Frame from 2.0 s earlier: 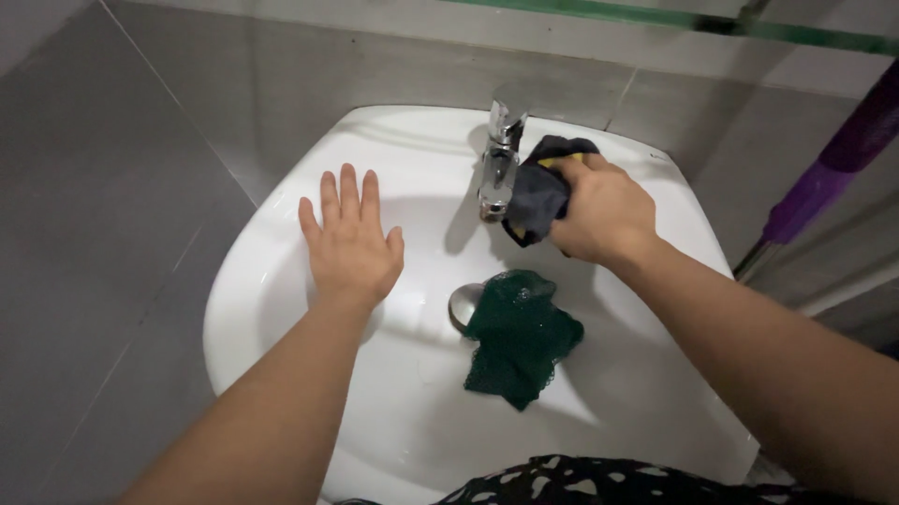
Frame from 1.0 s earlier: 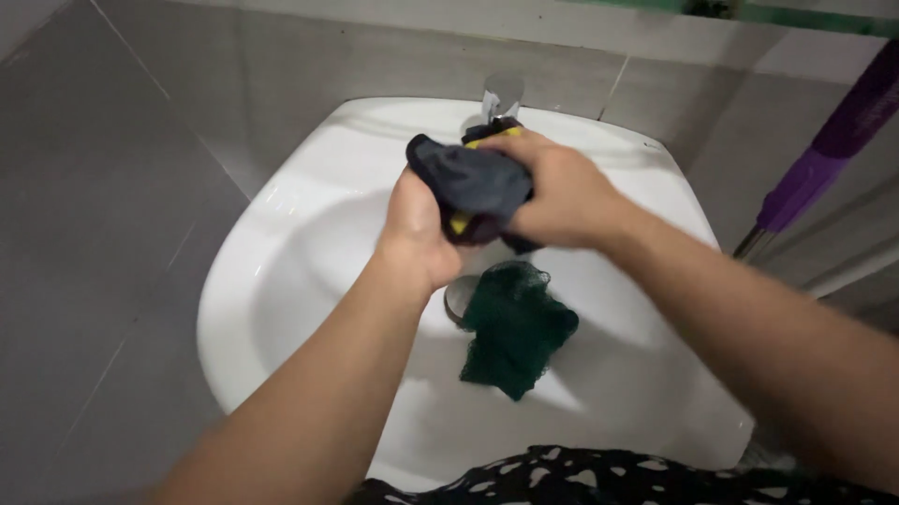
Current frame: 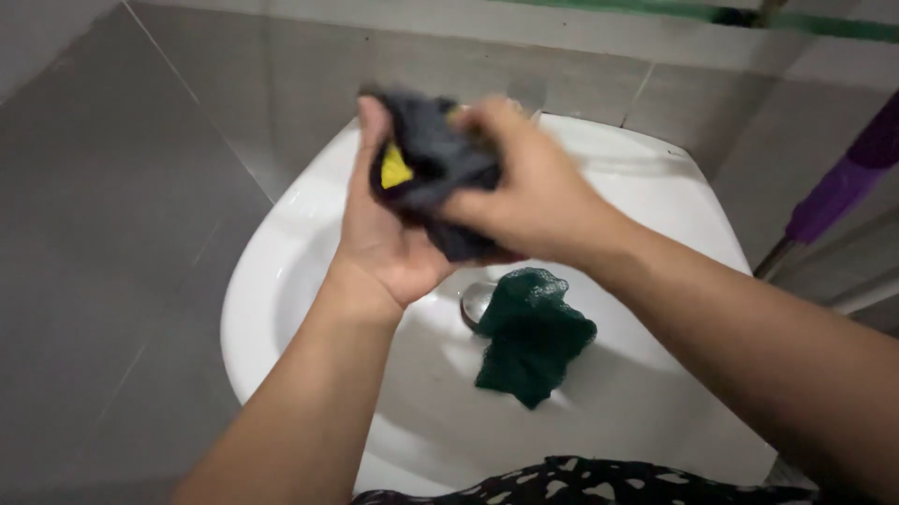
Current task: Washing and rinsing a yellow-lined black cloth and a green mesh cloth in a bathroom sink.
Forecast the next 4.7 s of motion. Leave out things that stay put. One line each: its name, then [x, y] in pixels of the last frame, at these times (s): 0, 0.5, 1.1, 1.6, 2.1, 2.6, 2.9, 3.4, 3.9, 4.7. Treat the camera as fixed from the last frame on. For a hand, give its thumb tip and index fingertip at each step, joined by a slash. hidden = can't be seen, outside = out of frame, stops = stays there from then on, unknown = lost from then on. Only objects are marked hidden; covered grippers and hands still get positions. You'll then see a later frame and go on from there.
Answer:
black cloth with yellow lining: [433, 166] [412, 91] [423, 155] [346, 154] [391, 146] [443, 151] [367, 155] [449, 152] [329, 173] [429, 161]
left hand: [373, 114]/[462, 133] [452, 104]/[393, 80] [459, 177]/[432, 137] [377, 174]/[337, 136] [426, 176]/[398, 137] [473, 186]/[460, 145] [402, 181]/[378, 145] [477, 205]/[467, 143] [356, 205]/[333, 165] [443, 212]/[432, 147]
right hand: [447, 208]/[458, 127] [506, 199]/[494, 154] [493, 213]/[472, 191] [499, 203]/[482, 180] [507, 194]/[490, 170] [512, 200]/[498, 176] [513, 197]/[498, 175] [502, 196]/[486, 177] [504, 189]/[489, 171] [491, 196]/[481, 172]

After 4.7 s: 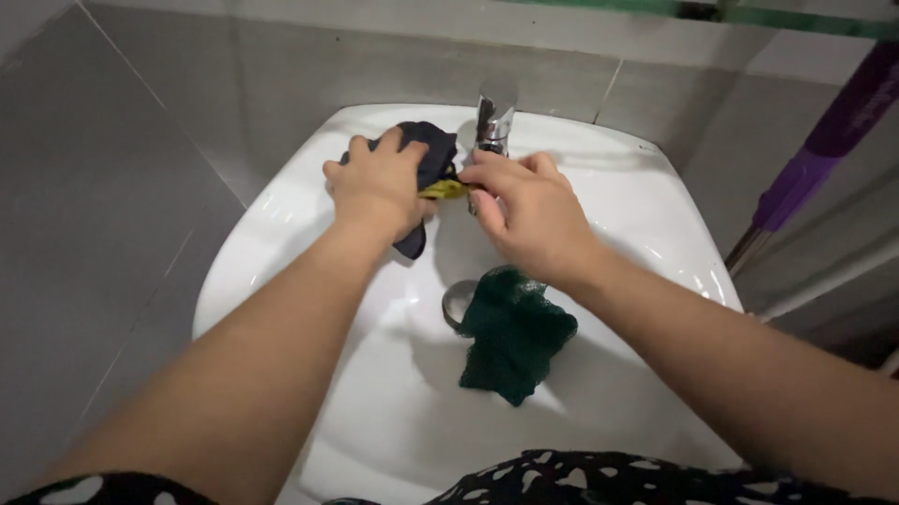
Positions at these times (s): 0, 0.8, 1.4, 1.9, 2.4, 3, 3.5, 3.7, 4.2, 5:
black cloth with yellow lining: [417, 166] [306, 177] [403, 167] [426, 166] [372, 163] [444, 166] [393, 188] [336, 186] [305, 206] [437, 183]
left hand: [430, 216]/[420, 152] [330, 230]/[287, 171] [400, 219]/[403, 145] [425, 213]/[436, 154] [384, 190]/[366, 143] [431, 188]/[439, 142] [383, 222]/[387, 175] [335, 216]/[314, 169] [324, 239]/[287, 193] [445, 215]/[445, 160]
right hand: [476, 201]/[466, 177] [471, 208]/[465, 175] [469, 210]/[461, 178] [465, 214]/[462, 179] [470, 215]/[466, 179] [475, 215]/[472, 180] stops

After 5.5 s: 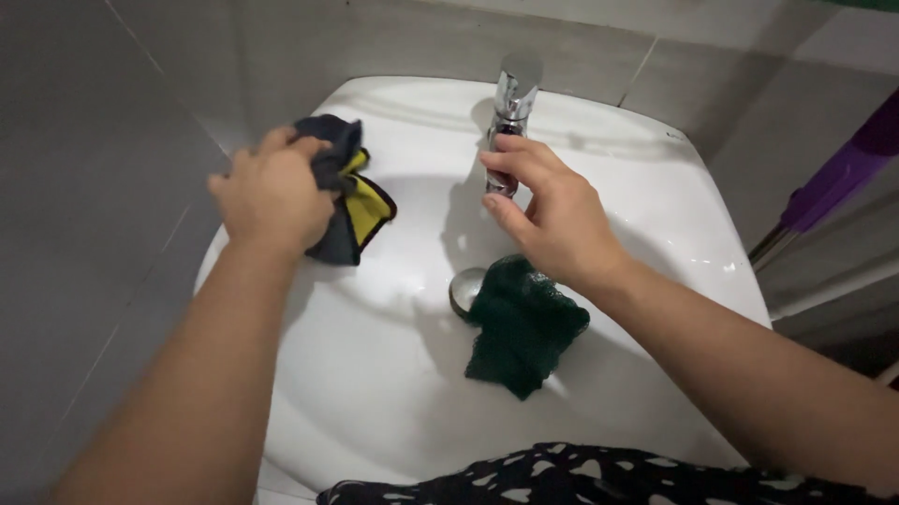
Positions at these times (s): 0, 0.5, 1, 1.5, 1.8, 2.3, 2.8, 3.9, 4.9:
black cloth with yellow lining: [337, 185] [392, 161] [457, 159] [380, 153] [432, 152] [431, 156] [375, 150] [370, 146] [308, 194]
left hand: [330, 207]/[326, 150] [392, 177]/[381, 130] [450, 188]/[462, 138] [376, 157]/[362, 124] [437, 159]/[412, 124] [444, 159]/[417, 124] [386, 150]/[356, 122] [383, 147]/[354, 116] [320, 212]/[295, 157]

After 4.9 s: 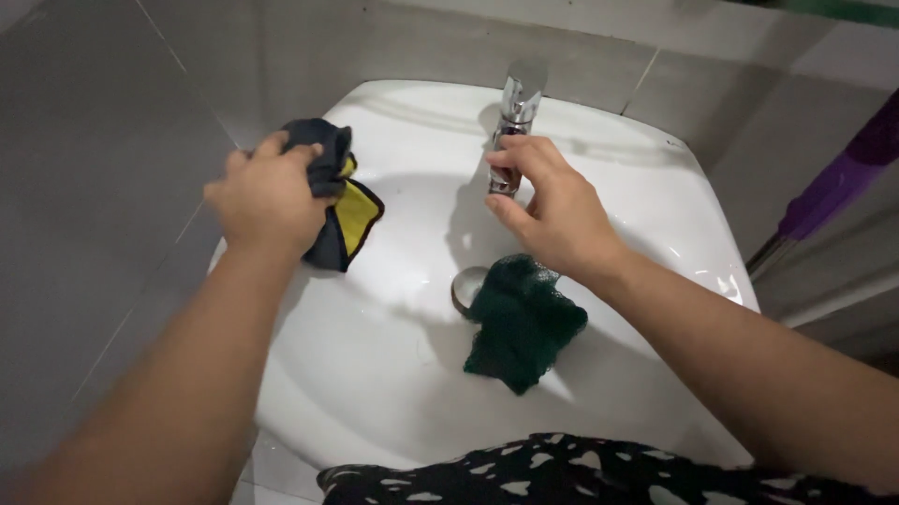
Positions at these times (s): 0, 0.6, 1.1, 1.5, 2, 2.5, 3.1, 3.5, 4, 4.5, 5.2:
black cloth with yellow lining: [326, 188] [453, 177] [393, 165] [426, 168] [391, 162] [393, 161] [413, 145] [411, 107] [419, 126] [421, 132] [408, 133]
left hand: [336, 205]/[316, 153] [450, 198]/[458, 147] [382, 173]/[395, 131] [424, 181]/[423, 137] [391, 171]/[393, 124] [396, 213]/[380, 137] [428, 153]/[395, 76] [394, 102]/[355, 66] [452, 139]/[430, 103] [439, 163]/[428, 121] [430, 167]/[419, 120]

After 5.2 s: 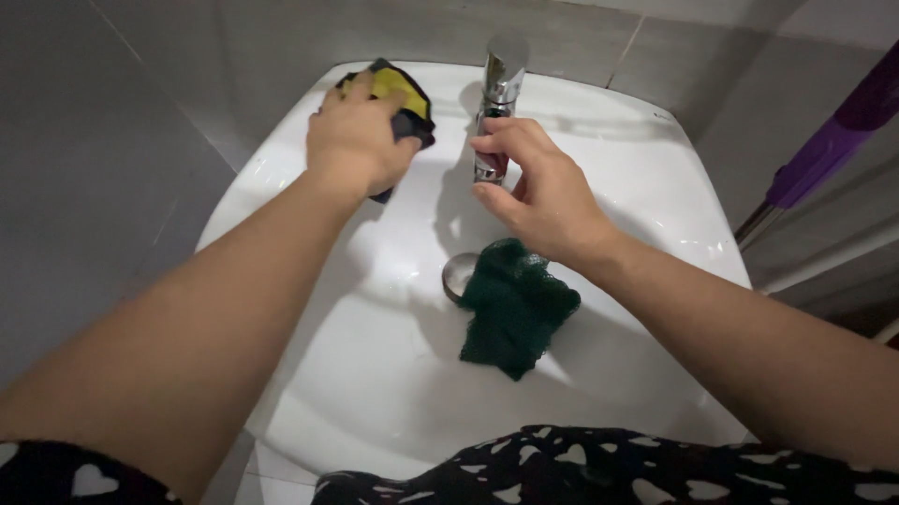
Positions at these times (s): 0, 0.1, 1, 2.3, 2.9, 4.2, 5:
black cloth with yellow lining: [388, 112] [413, 117] [410, 124] [453, 143] [341, 119] [427, 151] [378, 150]
green mesh cloth: [515, 307] [515, 307] [516, 309] [508, 366] [502, 363] [502, 363] [495, 370]
left hand: [413, 149]/[399, 98] [434, 155]/[423, 107] [430, 154]/[416, 114] [466, 177]/[461, 139] [358, 141]/[315, 126] [427, 192]/[429, 144] [390, 160]/[368, 117]
right hand: [480, 190]/[477, 144] [484, 193]/[479, 147] [559, 275]/[559, 273] [553, 313]/[545, 311] [559, 317]/[542, 312] [551, 330]/[531, 322] [538, 367]/[495, 331]

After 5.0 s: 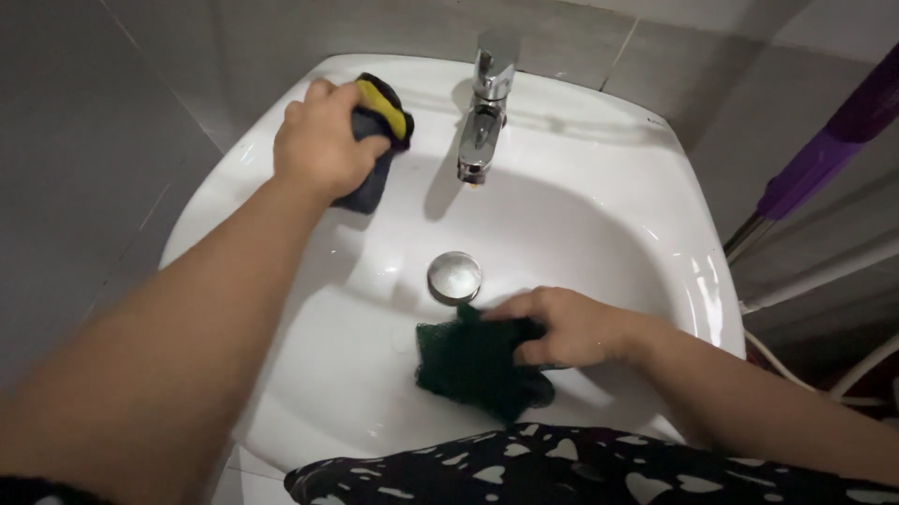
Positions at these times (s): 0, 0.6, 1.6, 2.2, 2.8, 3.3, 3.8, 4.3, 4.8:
black cloth with yellow lining: [371, 137] [416, 163] [380, 102] [471, 155] [483, 168] [468, 144] [499, 150] [530, 159] [528, 139]
green mesh cloth: [480, 362] [492, 368] [509, 354] stops
left hand: [382, 148]/[362, 103] [431, 162]/[410, 124] [355, 52]/[390, 61] [494, 124]/[490, 135] [522, 150]/[493, 150] [507, 125]/[496, 141] [506, 180]/[468, 113] [505, 166]/[515, 140] [550, 145]/[520, 87]
right hand: [524, 360]/[483, 323] [522, 333]/[507, 322] [551, 222]/[534, 206] [546, 211]/[531, 199] [546, 248]/[530, 238] [542, 261]/[530, 256] [527, 272]/[517, 269] [530, 273]/[518, 269] [587, 197]/[575, 171]

